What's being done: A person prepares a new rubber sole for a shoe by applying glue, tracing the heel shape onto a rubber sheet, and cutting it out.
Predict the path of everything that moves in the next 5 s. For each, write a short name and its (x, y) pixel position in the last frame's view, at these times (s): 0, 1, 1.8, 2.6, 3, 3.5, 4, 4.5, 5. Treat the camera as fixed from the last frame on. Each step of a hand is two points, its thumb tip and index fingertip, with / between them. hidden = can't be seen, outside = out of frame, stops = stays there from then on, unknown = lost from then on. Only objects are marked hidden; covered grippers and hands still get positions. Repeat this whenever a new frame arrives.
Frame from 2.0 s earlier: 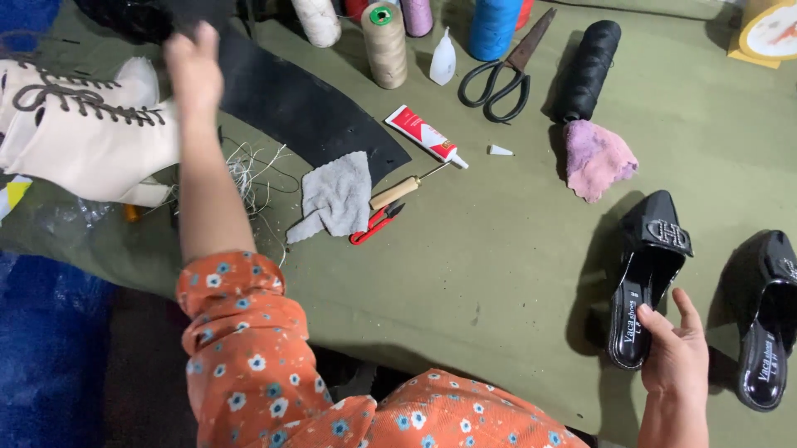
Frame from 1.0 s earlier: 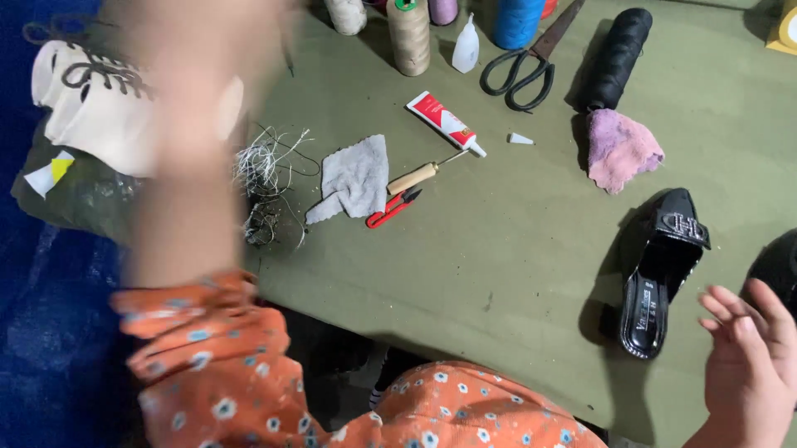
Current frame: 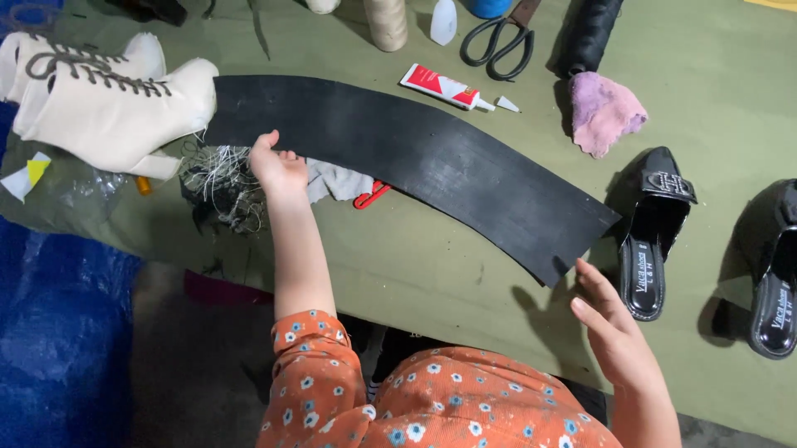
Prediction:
black rubber sheet: (417, 149) (497, 36) outside (500, 69) (440, 108) (403, 90) (358, 131) (369, 150) (390, 152)
black heeled mule with buckle: (653, 231) (653, 231) (653, 231) (653, 231) (653, 231) (653, 231) (653, 231) (653, 231) (654, 215)
left hand: (276, 137)/(273, 144) (253, 23)/(269, 7) outside (264, 67)/(272, 48) (241, 89)/(253, 75) (190, 95)/(199, 73) (201, 129)/(187, 122) (228, 116)/(219, 116) (240, 115)/(235, 114)
right hand: (576, 303)/(578, 264) (748, 158)/(754, 125) outside (753, 189)/(785, 153) (680, 196)/(679, 180) (678, 196)/(684, 190) (621, 185)/(637, 152) (771, 242)/(747, 274) (671, 250)/(662, 254)

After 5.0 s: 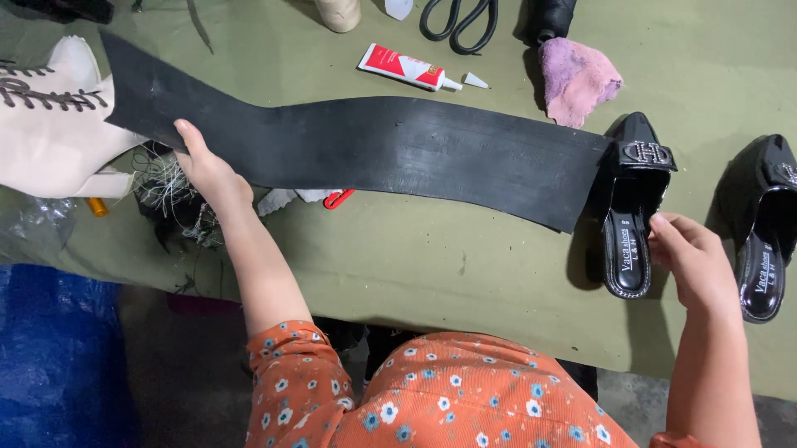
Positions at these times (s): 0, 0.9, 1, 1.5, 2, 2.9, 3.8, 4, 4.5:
black rubber sheet: (355, 143) (415, 144) (415, 144) (412, 139) (414, 144) (434, 148) (419, 140) (416, 140) (426, 140)
black heeled mule with buckle: (633, 203) (618, 244) (587, 244) (537, 228) (555, 219) (591, 223) (473, 161) (471, 160) (529, 178)
left hand: (179, 123)/(177, 120) (344, 155)/(331, 111) (352, 152)/(333, 109) (322, 145)/(298, 95) (305, 172)/(293, 119) (542, 302)/(562, 276) (399, 206)/(409, 190) (401, 208)/(412, 191) (487, 254)/(495, 232)
right hand: (654, 219)/(645, 224) (625, 263)/(622, 246) (599, 257)/(602, 246) (537, 250)/(545, 231) (542, 248)/(555, 228) (608, 153)/(609, 151) (598, 127)/(607, 126) (601, 129)/(606, 125) (615, 155)/(610, 141)

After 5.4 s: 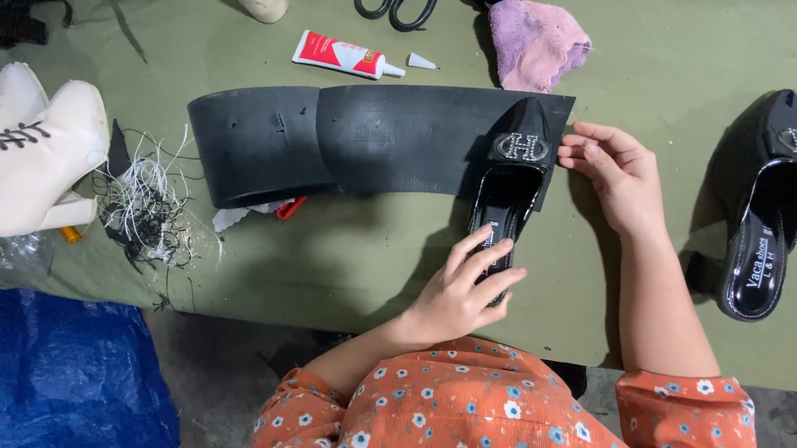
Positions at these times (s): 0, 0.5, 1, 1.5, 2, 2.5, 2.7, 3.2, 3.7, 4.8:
black heeled mule with buckle: (511, 197) (515, 200) (515, 200) (516, 200) (514, 201) (511, 203) (514, 202) (514, 202) (483, 207) (414, 209)
left hand: (507, 285)/(519, 272) (516, 289)/(526, 273) (516, 287)/(525, 274) (517, 288)/(526, 274) (520, 329)/(526, 278) (496, 322)/(498, 269) (494, 312)/(499, 268) (490, 305)/(494, 254) (459, 247)/(443, 195) (394, 236)/(428, 230)
right hand: (586, 146)/(575, 129) (584, 145)/(571, 138) (585, 146)/(572, 135) (585, 146)/(571, 135) (584, 147)/(573, 136) (542, 227)/(553, 189) (529, 246)/(545, 200) (517, 257)/(544, 210) (509, 256)/(522, 205) (551, 151)/(562, 110)

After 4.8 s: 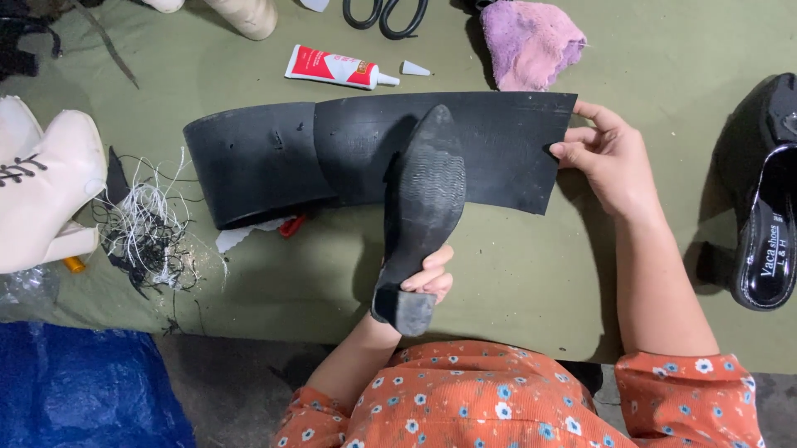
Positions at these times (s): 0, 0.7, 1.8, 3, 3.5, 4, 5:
black heeled mule with buckle: (421, 218) (421, 217) (569, 156) (577, 138) (579, 135) (581, 138) (586, 137)
left hand: (402, 247)/(436, 238) (404, 243)/(434, 262) (574, 218)/(579, 206) (479, 149)/(471, 111) (474, 137)/(471, 107) stops
right hand: (556, 150)/(564, 107) (565, 153)/(560, 124) (629, 219)/(656, 153) (652, 181)/(660, 121) (657, 174)/(660, 121) (657, 176)/(664, 125) (666, 176)/(673, 129)

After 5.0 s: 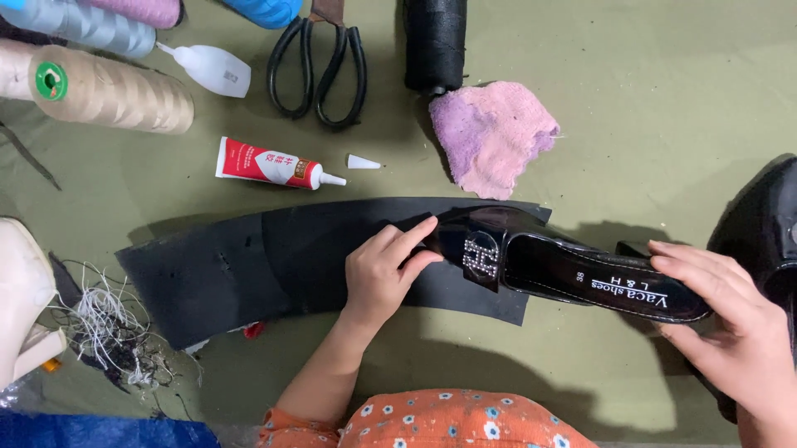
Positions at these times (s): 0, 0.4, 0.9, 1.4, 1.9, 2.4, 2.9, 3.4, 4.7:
left hand: (438, 249)/(432, 220) (441, 248)/(433, 217) (425, 243)/(419, 230) (425, 241)/(424, 223) (428, 240)/(425, 220) (428, 240)/(412, 213) (425, 243)/(424, 225) stops
right hand: (648, 313)/(657, 262) (653, 304)/(656, 251) (649, 301)/(654, 247) (653, 313)/(658, 263) (655, 305)/(656, 250) (655, 307)/(657, 249) (653, 310)/(656, 246) (663, 339)/(713, 288) (574, 336)/(568, 324)

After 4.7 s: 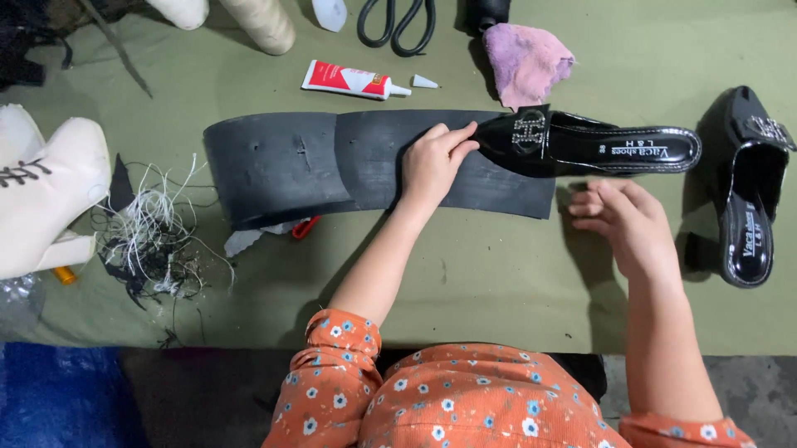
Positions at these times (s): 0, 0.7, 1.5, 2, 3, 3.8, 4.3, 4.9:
large black-handled scissors: (397, 20) (397, 20) (430, 22) (414, 308) (450, 278) (449, 263) (413, 308) (379, 78)
left hand: (475, 144)/(472, 125) (390, 74)/(393, 48) (461, 14)/outside (424, 362)/(431, 317) (448, 323)/(459, 295) (452, 302)/(456, 268) (414, 345)/(427, 326) (365, 75)/(366, 69)
right hand: (598, 182)/(591, 186) (573, 211)/(565, 206) (525, 272)/(492, 243) (525, 243)/(493, 216) (488, 202)/(471, 212) (540, 212)/(522, 211) (519, 166)/(514, 132) (517, 168)/(513, 145)

